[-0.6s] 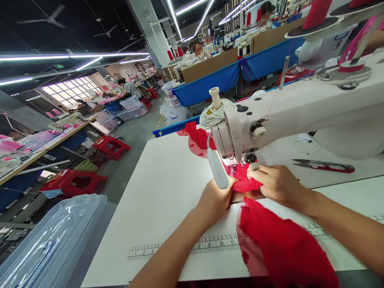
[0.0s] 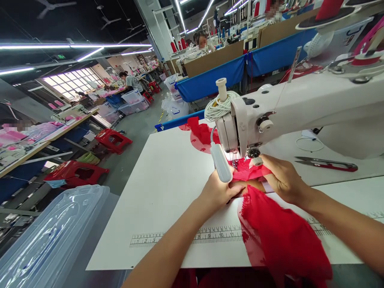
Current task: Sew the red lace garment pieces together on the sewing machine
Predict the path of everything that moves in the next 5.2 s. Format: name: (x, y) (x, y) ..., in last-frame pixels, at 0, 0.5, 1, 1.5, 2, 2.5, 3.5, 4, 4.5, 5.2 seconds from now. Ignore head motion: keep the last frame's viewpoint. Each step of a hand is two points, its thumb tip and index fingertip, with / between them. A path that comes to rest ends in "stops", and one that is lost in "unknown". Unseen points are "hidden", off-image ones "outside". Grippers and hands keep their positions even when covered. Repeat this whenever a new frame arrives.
red lace garment piece: (247, 170) (247, 175) (248, 177) (246, 179) (247, 178) (247, 176) (245, 175) (246, 175) (242, 168) (241, 168)
left hand: (237, 186)/(230, 184) (229, 184)/(233, 189) (237, 197)/(244, 183) (253, 203)/(240, 183) (267, 222)/(244, 180) (262, 213)/(242, 178) (261, 215)/(241, 177) (240, 188)/(237, 178) (230, 180)/(237, 185) (241, 181)/(241, 190)
right hand: (266, 168)/(263, 174) (266, 175)/(257, 178) (272, 178)/(265, 184) (272, 182)/(257, 185) (273, 179)/(261, 183) (272, 176)/(263, 182) (268, 174)/(261, 182) (265, 174)/(255, 178) (249, 176)/(245, 182) (254, 179)/(245, 178)

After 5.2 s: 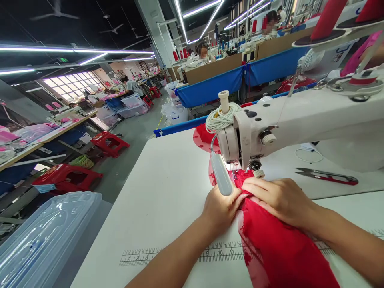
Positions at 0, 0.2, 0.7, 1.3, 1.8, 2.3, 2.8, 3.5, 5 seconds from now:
red lace garment piece: (241, 178) (241, 179) (244, 183) (242, 182) (240, 180) (240, 178) (238, 177) (235, 175) (209, 155)
red lace garment piece: (282, 248) (282, 248) (282, 248) (282, 248) (282, 248) (282, 248) (282, 248) (279, 236) (275, 234)
left hand: (242, 193)/(241, 201) (240, 192)/(240, 199) (271, 236)/(247, 197) (272, 241)/(244, 197) (270, 236)/(239, 193) (269, 238)/(240, 189) (271, 237)/(240, 192) (264, 226)/(238, 182) (269, 232)/(242, 187)
right hand: (255, 191)/(245, 189) (257, 187)/(251, 191) (254, 188)/(261, 198) (261, 185)/(258, 197) (261, 182)/(257, 194) (262, 182)/(256, 193) (260, 183)/(249, 189) (254, 179)/(244, 178) unknown

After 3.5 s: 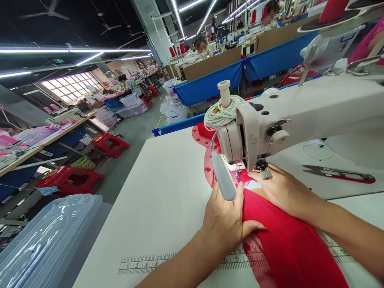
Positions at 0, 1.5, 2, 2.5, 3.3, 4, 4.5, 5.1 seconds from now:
red lace garment piece: (239, 176) (209, 155) (209, 153) (207, 152) (207, 148) (206, 144) stops
red lace garment piece: (289, 244) (285, 241) (284, 242) (276, 238) (248, 203) (271, 244) (271, 243) (283, 254)
left hand: (272, 231)/(241, 182) (278, 239)/(246, 188) (267, 224)/(244, 187) (239, 213)/(242, 189) unknown

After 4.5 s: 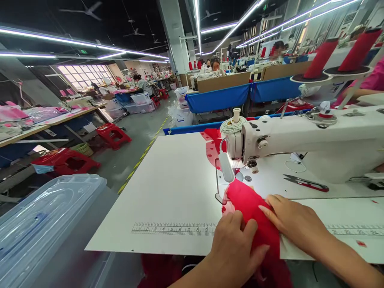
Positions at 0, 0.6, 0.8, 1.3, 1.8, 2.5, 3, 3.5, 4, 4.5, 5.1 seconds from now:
red lace garment piece: (252, 220) (258, 220) (250, 216) (259, 215) (262, 222) (259, 226) (258, 226) (263, 223) (253, 224) (252, 221) (252, 218)
left hand: (261, 242)/(255, 231) (253, 245)/(263, 223) (259, 224)/(262, 225) (247, 197)/(257, 206) (238, 221)/(239, 215) (253, 198)/(240, 208) (245, 209)/(247, 214) (243, 218)/(235, 211) (220, 201)/(227, 200) (234, 191)/(232, 195) (229, 188)/(236, 186)
right hand: (263, 204)/(273, 213) (262, 198)/(254, 199) (253, 211)/(247, 210) (266, 207)/(254, 211) (275, 210)/(273, 209) (258, 210)/(261, 208) (267, 202)/(263, 200) (277, 204)/(272, 201) (246, 195)/(236, 188) (248, 194)/(238, 190) (250, 189)/(240, 187)

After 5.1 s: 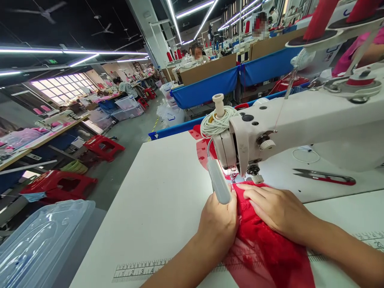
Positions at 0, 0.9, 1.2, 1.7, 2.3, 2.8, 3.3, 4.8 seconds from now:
red lace garment piece: (264, 242) (268, 239) (268, 239) (267, 239) (268, 238) (272, 236) (270, 233) (263, 226)
left hand: (228, 203)/(237, 196) (229, 201)/(233, 207) (228, 202)/(233, 209) (229, 202)/(233, 205) (240, 208)/(240, 206) (261, 240)/(243, 199) (255, 227)/(241, 193) (259, 235)/(243, 202)
right hand: (255, 199)/(243, 197) (254, 195)/(249, 201) (255, 195)/(246, 198) (254, 194)/(243, 192) (260, 203)/(245, 198) (269, 200)/(253, 204) (265, 195)/(252, 200) (263, 202)/(249, 205)

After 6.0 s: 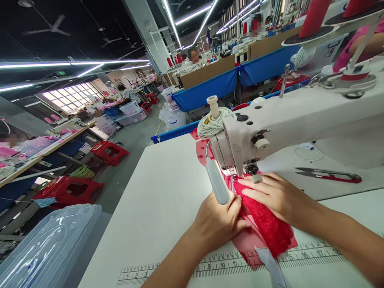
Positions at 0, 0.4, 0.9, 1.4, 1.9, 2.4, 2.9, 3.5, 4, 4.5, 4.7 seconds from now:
red lace garment piece: (262, 222) (261, 221) (261, 221) (258, 216) (255, 211) (247, 208) (247, 206) (247, 206) (246, 201) (245, 194) (249, 193)
left hand: (256, 223)/(241, 199) (254, 222)/(243, 195) (259, 232)/(243, 197) (257, 227)/(241, 192) (248, 214)/(237, 187) unknown
right hand: (258, 196)/(243, 195) (262, 195)/(253, 204) (263, 194)/(253, 201) (259, 194)/(256, 199) (259, 190)/(250, 193) (266, 185)/(246, 181) (258, 181)/(261, 185) (286, 253)/(273, 251) (266, 197)/(259, 206) (265, 191)/(252, 187) (273, 180)/(265, 186)

